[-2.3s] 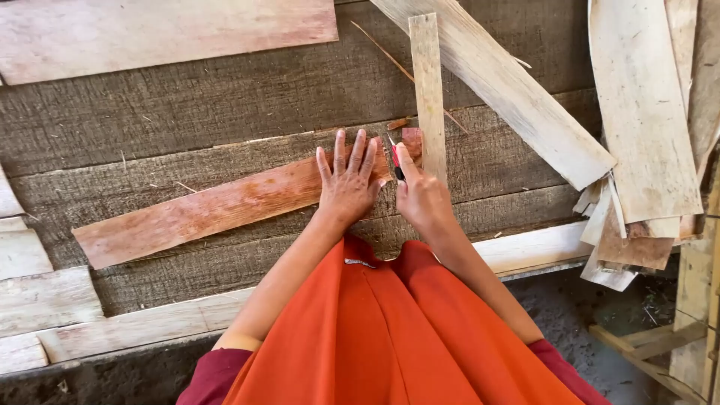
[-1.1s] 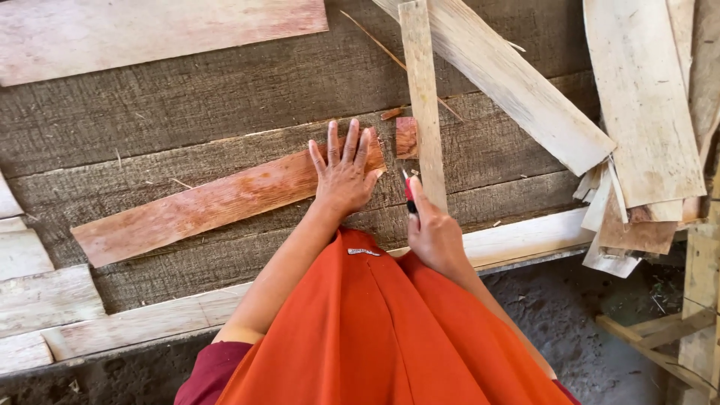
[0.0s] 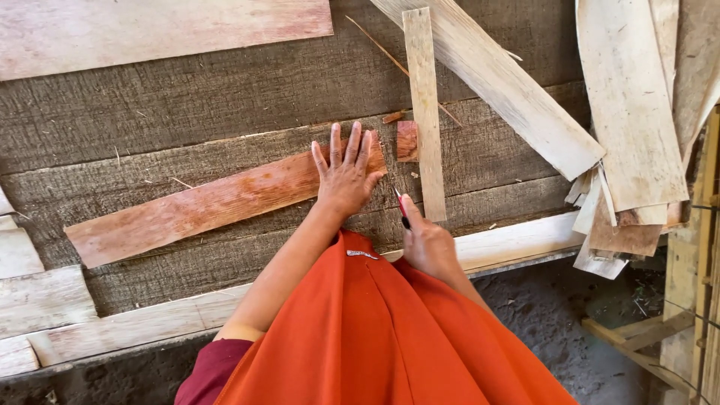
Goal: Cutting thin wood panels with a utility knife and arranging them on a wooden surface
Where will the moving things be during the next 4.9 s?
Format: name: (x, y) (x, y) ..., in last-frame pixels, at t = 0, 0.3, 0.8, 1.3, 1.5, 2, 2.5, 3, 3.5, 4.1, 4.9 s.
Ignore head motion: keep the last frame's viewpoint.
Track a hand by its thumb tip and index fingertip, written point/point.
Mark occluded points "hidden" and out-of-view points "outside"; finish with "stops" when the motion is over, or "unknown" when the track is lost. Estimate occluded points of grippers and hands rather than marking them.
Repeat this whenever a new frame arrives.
reddish-brown veneer strip: (227, 200) (228, 189) (234, 167) (249, 122) (226, 113) (205, 122) (158, 130) (93, 142) (15, 140) (94, 118) (178, 93)
red utility knife: (403, 208) (414, 162) (398, 143) (411, 149) (402, 151) (362, 140) (362, 168) (375, 198) (375, 198) (375, 198) (373, 145)
left hand: (379, 171)/(366, 133) (380, 175)/(378, 134) (342, 169)/(347, 149) (258, 147)/(209, 145) (256, 144)/(230, 143) (242, 152)/(240, 149) (216, 161)/(210, 151) (142, 172)/(136, 164) (72, 177)/(66, 158) (131, 154)/(136, 145) (228, 139)/(228, 129)
right hand: (409, 228)/(408, 191) (409, 176)/(416, 161) (399, 170)/(391, 157) (403, 171)/(401, 154) (394, 170)/(392, 152) (359, 143)/(366, 112) (310, 181)/(296, 122) (262, 173)/(270, 134) (216, 153)/(232, 121) (270, 158)/(301, 140) (378, 152)/(390, 142)

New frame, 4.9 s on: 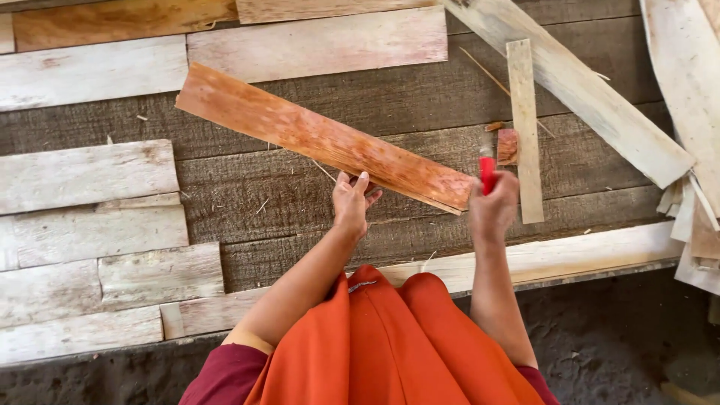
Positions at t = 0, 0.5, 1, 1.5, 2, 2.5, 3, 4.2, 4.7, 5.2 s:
reddish-brown veneer strip: (326, 139) (240, 149) (130, 161) (93, 165) (77, 148) (76, 153) (72, 160) (72, 160) (78, 160) (73, 154)
red utility knife: (487, 173) (325, 172) (224, 159) (205, 157) (196, 141) (178, 155) (139, 171) (6, 201) (2, 193) (8, 185)
left hand: (362, 173)/(357, 167) (299, 169)/(297, 163) (204, 173)/(212, 166) (163, 177)/(135, 158) (166, 167)/(142, 148) (159, 166)/(132, 151) (178, 180)/(150, 163) (46, 187)/(4, 173) (57, 184)/(11, 170) (52, 181)/(10, 165)
right hand: (477, 185)/(491, 175) (348, 182)/(344, 150) (273, 163)/(260, 133) (251, 168)/(240, 137) (230, 153)/(242, 136) (215, 162)/(227, 155) (186, 171)/(196, 159) (79, 210)/(85, 190) (66, 205)/(73, 187) (70, 199)/(79, 182)

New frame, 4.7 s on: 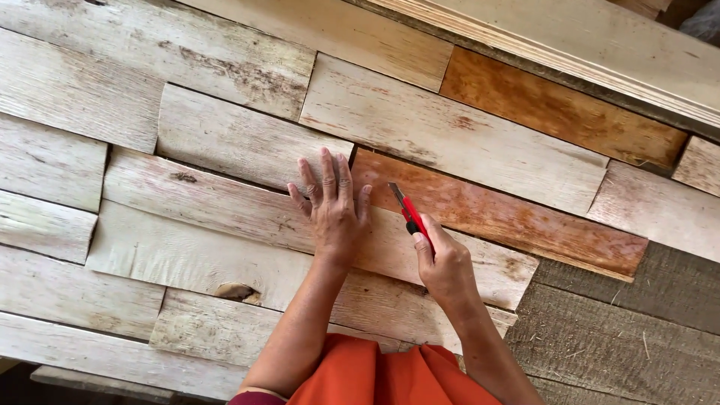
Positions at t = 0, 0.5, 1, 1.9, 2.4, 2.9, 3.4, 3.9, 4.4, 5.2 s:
reddish-brown veneer strip: (497, 215) (494, 206) (494, 203) (488, 202) (471, 204) (473, 206) (471, 206) (469, 205) (478, 206) (476, 200)
red utility knife: (414, 218) (416, 212) (420, 209) (419, 214) (447, 224) (443, 223) (440, 223) (436, 223) (479, 227) (508, 234)
left hand: (370, 186)/(341, 154) (365, 180)/(343, 149) (366, 182)/(340, 151) (359, 184)/(333, 154) (414, 200)/(401, 163) (416, 201)/(402, 165) (413, 199)/(400, 165) (409, 200)/(397, 165) (413, 199)/(402, 165) (438, 210)/(436, 176)
right hand: (417, 233)/(417, 211) (420, 228)/(421, 207) (423, 228)/(426, 207) (421, 230)/(423, 209) (445, 238)/(449, 216) (443, 237)/(446, 216) (440, 237)/(445, 217) (438, 240)/(442, 219) (479, 242)/(481, 223) (499, 245)/(511, 225)

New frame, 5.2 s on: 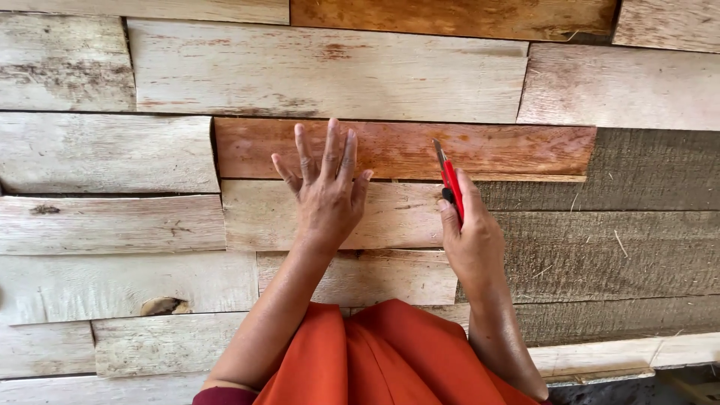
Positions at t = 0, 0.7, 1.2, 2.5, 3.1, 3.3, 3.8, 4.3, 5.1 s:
red utility knife: (451, 183) (461, 172) (455, 168) (482, 190) (476, 194) (479, 192) (483, 199) (475, 244) (592, 312)
left hand: (369, 171)/(355, 133) (362, 157)/(338, 116) (363, 155)/(338, 115) (357, 161)/(335, 122) (369, 217)/(358, 183) (368, 217)/(359, 182) (370, 218)/(357, 183) (397, 291)/(396, 254) (537, 333)/(545, 300)
right hand: (441, 199)/(456, 170) (452, 181)/(467, 155) (447, 178)/(462, 152) (467, 205)/(479, 195) (457, 211)/(471, 204) (458, 209)/(472, 203) (465, 213)/(478, 209) (452, 268)/(472, 257) (576, 326)/(578, 303)

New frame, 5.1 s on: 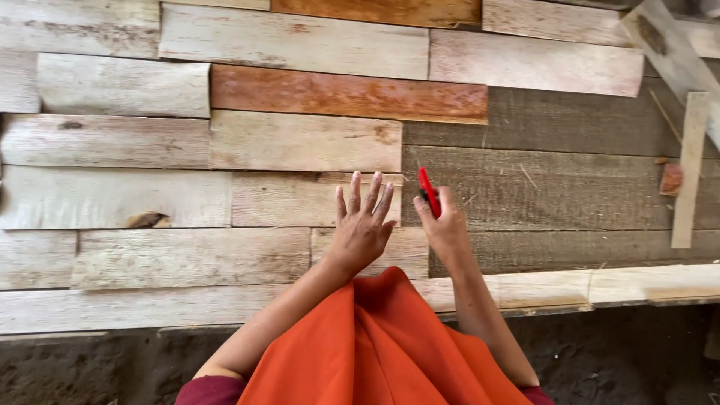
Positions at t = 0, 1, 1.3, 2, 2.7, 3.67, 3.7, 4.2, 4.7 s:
red utility knife: (429, 192) (520, 224) (567, 211) (636, 196) (683, 170) (710, 204) (714, 207) outside outside
left hand: (395, 223)/(392, 186) (505, 227)/(515, 201) (538, 223)/(545, 198) (645, 219)/(639, 201) (653, 190)/(656, 175) (698, 217)/(705, 201) (700, 221)/(709, 204) outside outside
right hand: (411, 199)/(425, 194) (508, 230)/(519, 231) (557, 215)/(560, 216) (628, 204)/(638, 199) (667, 169)/(681, 171) (701, 200)/(709, 207) (703, 202)/(710, 210) outside outside

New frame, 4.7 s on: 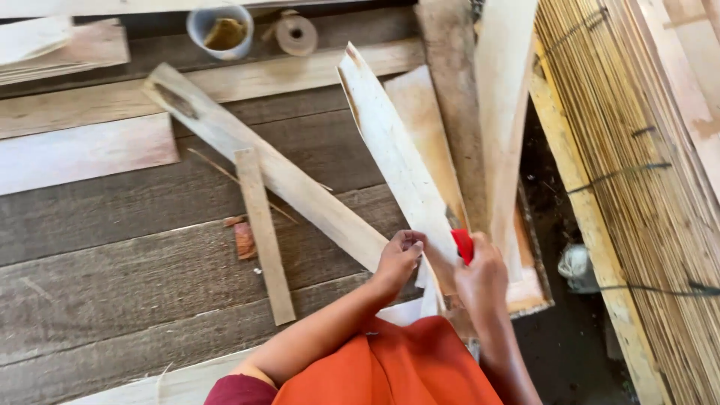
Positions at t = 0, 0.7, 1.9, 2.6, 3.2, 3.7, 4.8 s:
red utility knife: (462, 243) (260, 276) (320, 248) (312, 238) (270, 263) (230, 273) (202, 303)
narrow wooden straightedge: (266, 236) (266, 236) (295, 219) (288, 186) (229, 204) (203, 250) (171, 309)
pale veneer panel with brown-stained end: (403, 169) (208, 256) (210, 303) (241, 298) (235, 285) (235, 267) (238, 279)
left hand: (421, 244)/(423, 237) (260, 277)/(259, 271) (239, 291)/(233, 262) (254, 275)/(253, 269) (231, 271)/(235, 251) (200, 290)/(189, 259) (194, 310)/(182, 275)
right hand: (461, 260)/(468, 246) (270, 288)/(270, 271) (320, 262)/(332, 254) (314, 236)/(313, 240) (261, 255)/(263, 263) (236, 287)/(239, 274) (199, 316)/(211, 303)

